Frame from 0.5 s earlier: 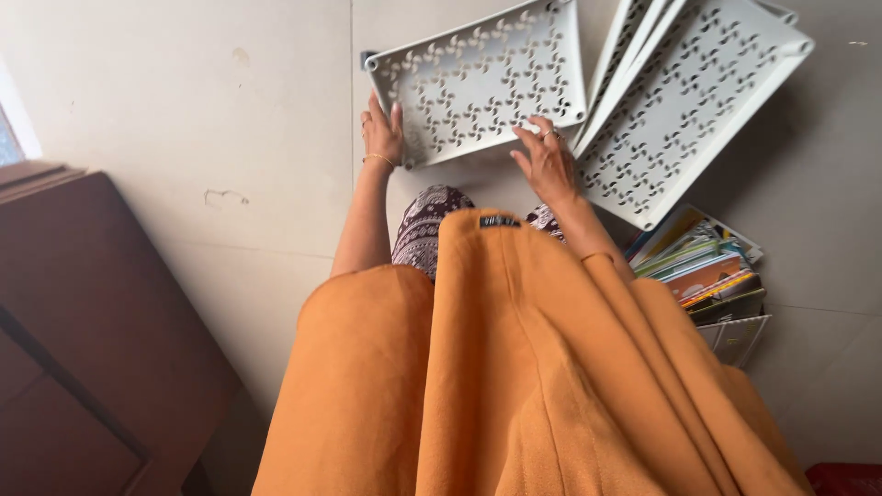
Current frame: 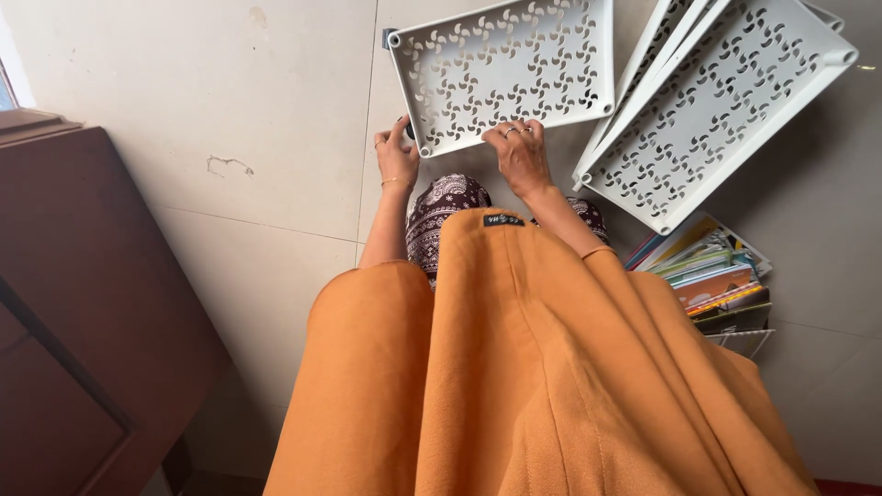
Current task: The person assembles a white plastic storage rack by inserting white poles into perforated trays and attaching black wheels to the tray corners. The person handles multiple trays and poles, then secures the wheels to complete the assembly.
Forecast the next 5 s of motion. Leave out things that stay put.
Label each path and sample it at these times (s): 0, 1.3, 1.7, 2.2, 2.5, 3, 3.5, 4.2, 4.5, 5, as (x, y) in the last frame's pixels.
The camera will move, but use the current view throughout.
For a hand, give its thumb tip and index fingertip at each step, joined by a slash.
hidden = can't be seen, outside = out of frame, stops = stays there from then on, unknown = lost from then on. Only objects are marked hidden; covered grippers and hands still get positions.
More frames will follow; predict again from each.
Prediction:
white perforated tray: (503, 72) (481, 69) (474, 81) (455, 124) (445, 123) (456, 111) (444, 116) (469, 126) (479, 132) (436, 77)
black caster wheel: (389, 39) (388, 80) (376, 106) (342, 137) (319, 133) (311, 140) (297, 145) (335, 146) (338, 150) (331, 136)
bunch of black caster wheels: (411, 131) (489, 167) (486, 181) (563, 116) (557, 137) (580, 117) (578, 144) (604, 89) (609, 119) (586, 151)
left hand: (415, 146)/(405, 115) (379, 98)/(403, 83) (372, 120)/(393, 112) (343, 146)/(352, 146) (304, 141)/(334, 135) (303, 153)/(330, 140) (290, 155)/(317, 145) (327, 160)/(349, 140) (333, 162)/(353, 152) (343, 153)/(336, 134)
right hand: (499, 138)/(486, 137) (490, 136)/(502, 131) (488, 169)/(486, 171) (552, 93)/(580, 86) (542, 118)/(551, 121) (560, 114)/(568, 113) (576, 108)/(570, 122) (626, 41)/(596, 56) (601, 91)/(585, 96) (581, 127)/(581, 128)

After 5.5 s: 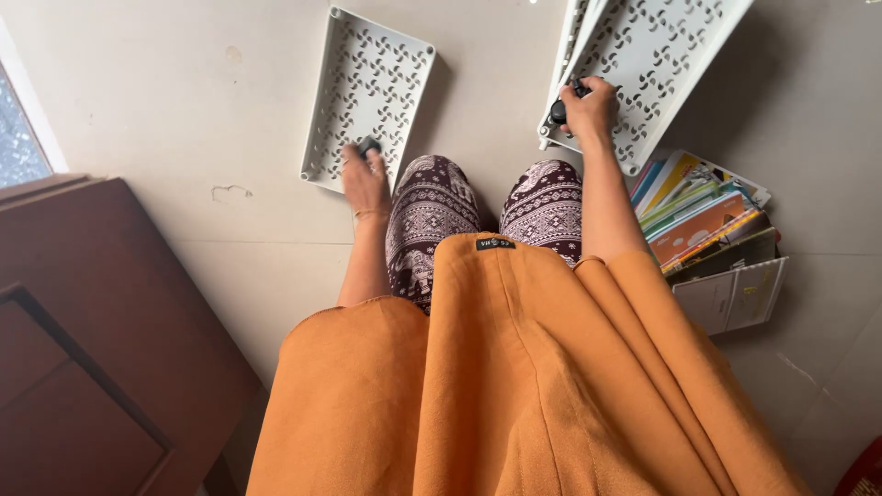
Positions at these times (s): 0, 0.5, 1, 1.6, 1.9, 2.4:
white perforated tray: (650, 66) (658, 57) (608, 87) (473, 107) (472, 124) (488, 147)
black caster wheel: (368, 147) (435, 134) (473, 140) (408, 159) (408, 163) (421, 177)
bunch of black caster wheels: (568, 102) (569, 116) (609, 184) (597, 161) (578, 128) (529, 69)
left hand: (371, 150)/(359, 150) (421, 131)/(434, 122) (473, 104)/(486, 115) (427, 129)/(431, 108) (438, 170)/(441, 151) (454, 192)/(457, 169)
right hand: (563, 90)/(574, 87) (564, 107)/(572, 106) (589, 177)/(596, 167) (586, 143)/(582, 136) (579, 129)/(577, 91) (505, 72)/(521, 42)

